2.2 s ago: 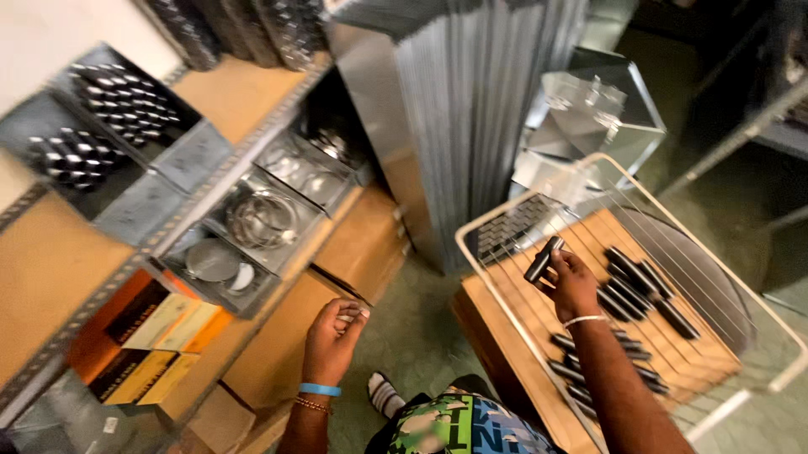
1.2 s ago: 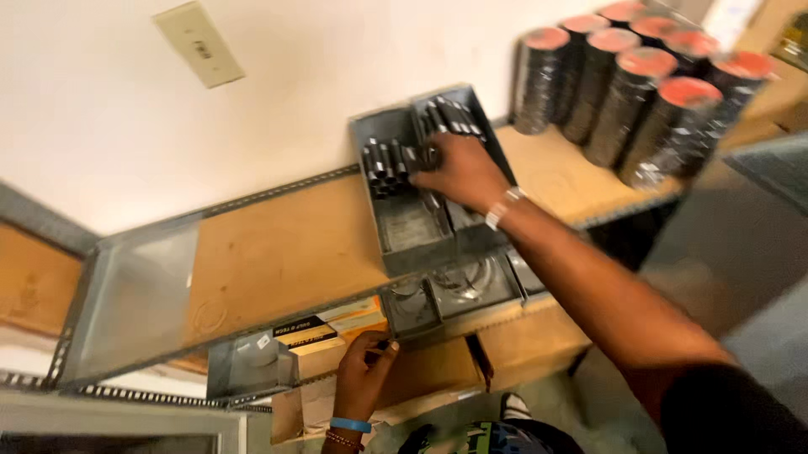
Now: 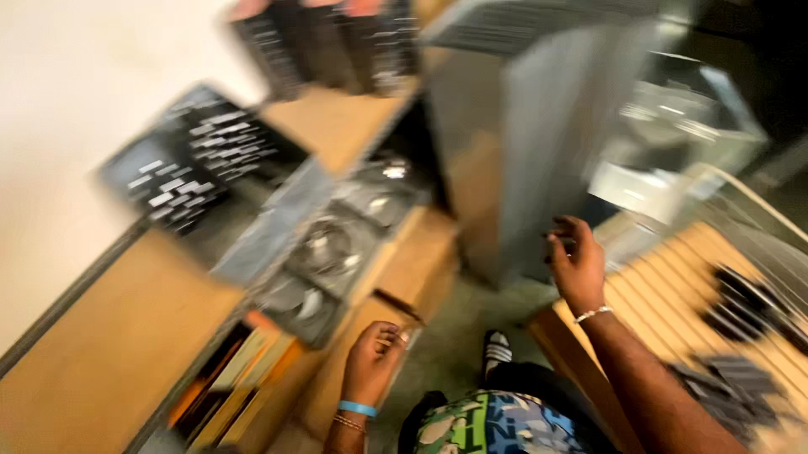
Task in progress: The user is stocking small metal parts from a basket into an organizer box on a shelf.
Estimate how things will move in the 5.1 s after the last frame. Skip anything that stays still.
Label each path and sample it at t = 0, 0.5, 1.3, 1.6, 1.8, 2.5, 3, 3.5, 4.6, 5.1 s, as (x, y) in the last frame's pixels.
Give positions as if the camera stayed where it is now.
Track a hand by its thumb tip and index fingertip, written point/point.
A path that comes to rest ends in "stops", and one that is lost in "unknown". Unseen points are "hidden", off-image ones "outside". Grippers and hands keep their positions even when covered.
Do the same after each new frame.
short black metal pipe: hidden (705, 357) (678, 343) (681, 291) (611, 265) (325, 150) hidden hidden hidden hidden
short black metal pipe: hidden hidden hidden hidden hidden hidden hidden hidden (712, 357) (704, 312)
left hand: (404, 337)/(399, 335) (530, 337)/(522, 331) (548, 385)/(533, 381) (475, 358)/(468, 358) (418, 346)/(416, 347) (310, 337)/(309, 341) (297, 325)/(293, 326) (350, 315)/(347, 316) (603, 354)/(589, 351) (542, 343)/(531, 340)
right hand: (552, 237)/(557, 220) (731, 377)/(722, 355) (678, 358)/(683, 339) (692, 279)/(684, 282) (622, 249)/(629, 254) (325, 155)/(313, 134) (269, 167)/(270, 172) (419, 120)/(410, 106) (709, 369)/(701, 351) (694, 307)/(694, 302)

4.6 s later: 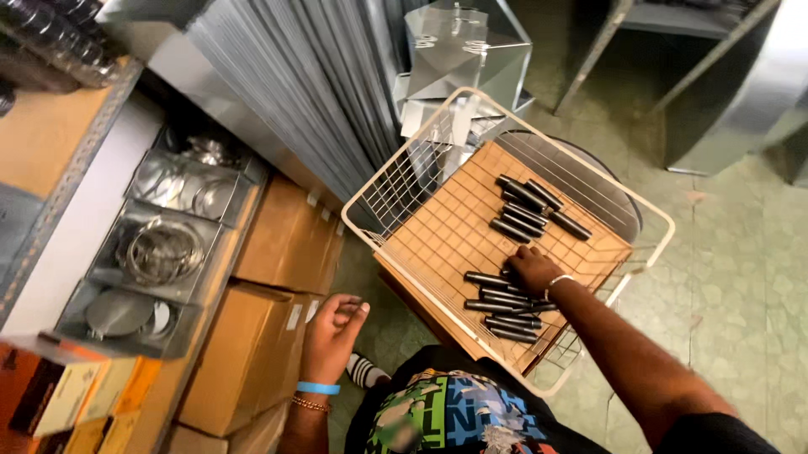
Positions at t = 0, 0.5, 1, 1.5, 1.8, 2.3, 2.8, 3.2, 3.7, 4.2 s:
short black metal pipe: (510, 267) (487, 233) (279, 204) outside hidden hidden hidden hidden hidden hidden
short black metal pipe: hidden hidden hidden hidden hidden hidden hidden hidden (517, 267) (429, 214)
left hand: (364, 308)/(361, 306) (313, 314)/(310, 312) (172, 355)/(172, 353) (110, 343)/(117, 343) (83, 342)/(94, 345) (97, 329)/(110, 330) (216, 297)/(216, 295) (289, 278)/(289, 279) (342, 291)/(340, 293) (276, 299)/(273, 299)
right hand: (507, 278)/(504, 264) (476, 231)/(481, 225) (267, 203)/(262, 191) outside outside/(7, 214) outside (400, 180)/(411, 164) (526, 268)/(528, 256) (514, 279)/(511, 272) (434, 201)/(434, 202)

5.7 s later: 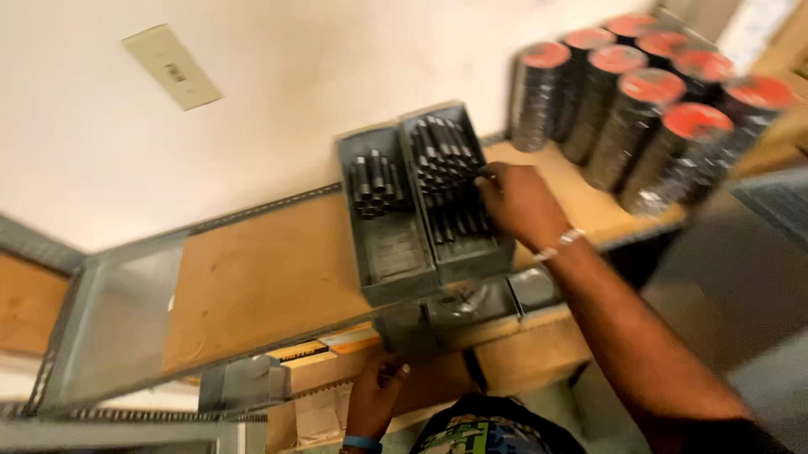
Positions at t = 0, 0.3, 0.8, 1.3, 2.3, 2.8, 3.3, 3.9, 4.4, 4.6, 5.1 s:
short black metal pipe: hidden hidden hidden outside outside (505, 239) hidden hidden hidden hidden hidden
left hand: (405, 365)/(402, 362) (437, 389)/(435, 376) outside outside outside/(454, 434) (415, 390)/(406, 377) (408, 363)/(398, 359) (447, 401)/(443, 387) outside outside outside
right hand: (479, 182)/(486, 187) (687, 340)/(679, 319) outside outside outside (495, 244)/(507, 230) (441, 194)/(444, 193) (684, 396)/(696, 367) outside outside outside

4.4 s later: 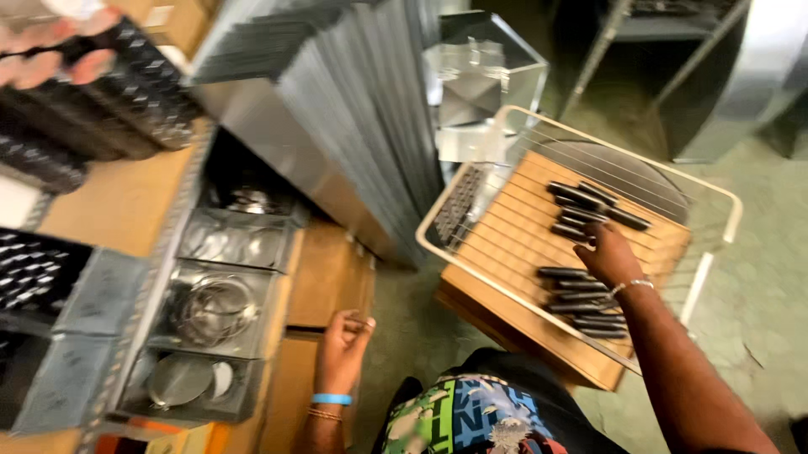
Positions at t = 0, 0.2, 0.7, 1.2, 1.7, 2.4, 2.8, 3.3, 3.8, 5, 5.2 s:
short black metal pipe: (559, 272) (559, 272) (539, 270) (478, 226) (219, 260) hidden hidden hidden hidden hidden hidden
short black metal pipe: hidden hidden hidden hidden hidden hidden hidden hidden (571, 285) (350, 254) (223, 277)
left hand: (370, 323)/(362, 315) (398, 312)/(389, 306) (444, 317)/(427, 313) (284, 361)/(266, 360) outside outside outside (259, 373)/(254, 361) (394, 296)/(392, 293) (245, 423)/(244, 419) outside/(193, 453)
right hand: (575, 248)/(583, 233) (577, 275)/(578, 262) (532, 280)/(530, 263) (474, 214)/(476, 202) (230, 242)/(242, 231) outside outside (382, 206)/(375, 192) (575, 272)/(574, 259) (345, 252)/(348, 246) (214, 281)/(231, 273)

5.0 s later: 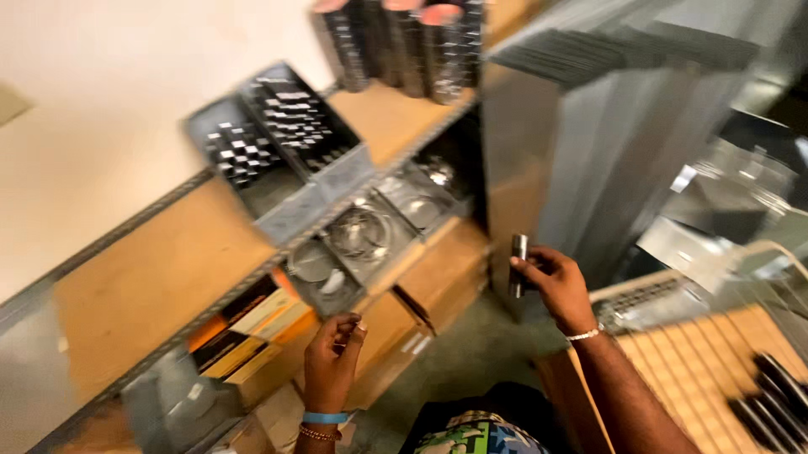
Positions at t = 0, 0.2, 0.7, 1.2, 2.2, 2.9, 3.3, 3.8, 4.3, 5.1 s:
short black metal pipe: (518, 266) (427, 216) (224, 140) hidden hidden hidden hidden hidden hidden hidden
short black metal pipe: hidden hidden hidden hidden outside outside (663, 359) (481, 217) (320, 130) hidden
left hand: (362, 326)/(362, 323) (318, 319)/(319, 317) (253, 311)/(255, 308) (257, 317)/(258, 314) (491, 328)/(488, 327) (545, 398)/(542, 396) (466, 350)/(465, 344) (352, 314)/(352, 312) (320, 285)/(322, 289) (350, 283)/(351, 284)
right hand: (514, 261)/(516, 257) (419, 214)/(428, 216) (237, 147)/(241, 134) (239, 119)/(237, 119) outside/(724, 439) outside (649, 351)/(659, 340) (475, 213)/(477, 201) (319, 137)/(331, 127) (441, 124)/(438, 116)

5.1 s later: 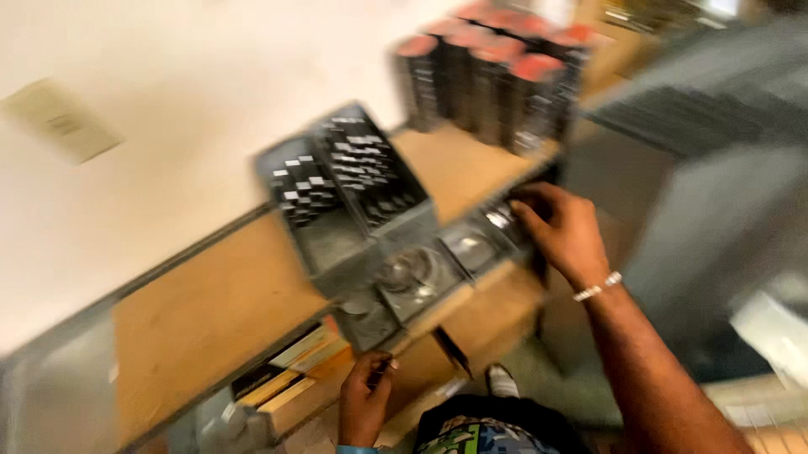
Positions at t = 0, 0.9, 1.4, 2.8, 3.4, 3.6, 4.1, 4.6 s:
short black metal pipe: hidden outside outside (296, 186) hidden hidden hidden hidden
left hand: (394, 364)/(395, 363) outside outside (343, 306)/(343, 304) (320, 326)/(324, 321) (364, 331)/(370, 329) (524, 387)/(524, 381) outside
right hand: (517, 208)/(514, 196) outside outside (299, 189)/(317, 189) (307, 163)/(303, 142) (424, 201)/(427, 184) outside outside

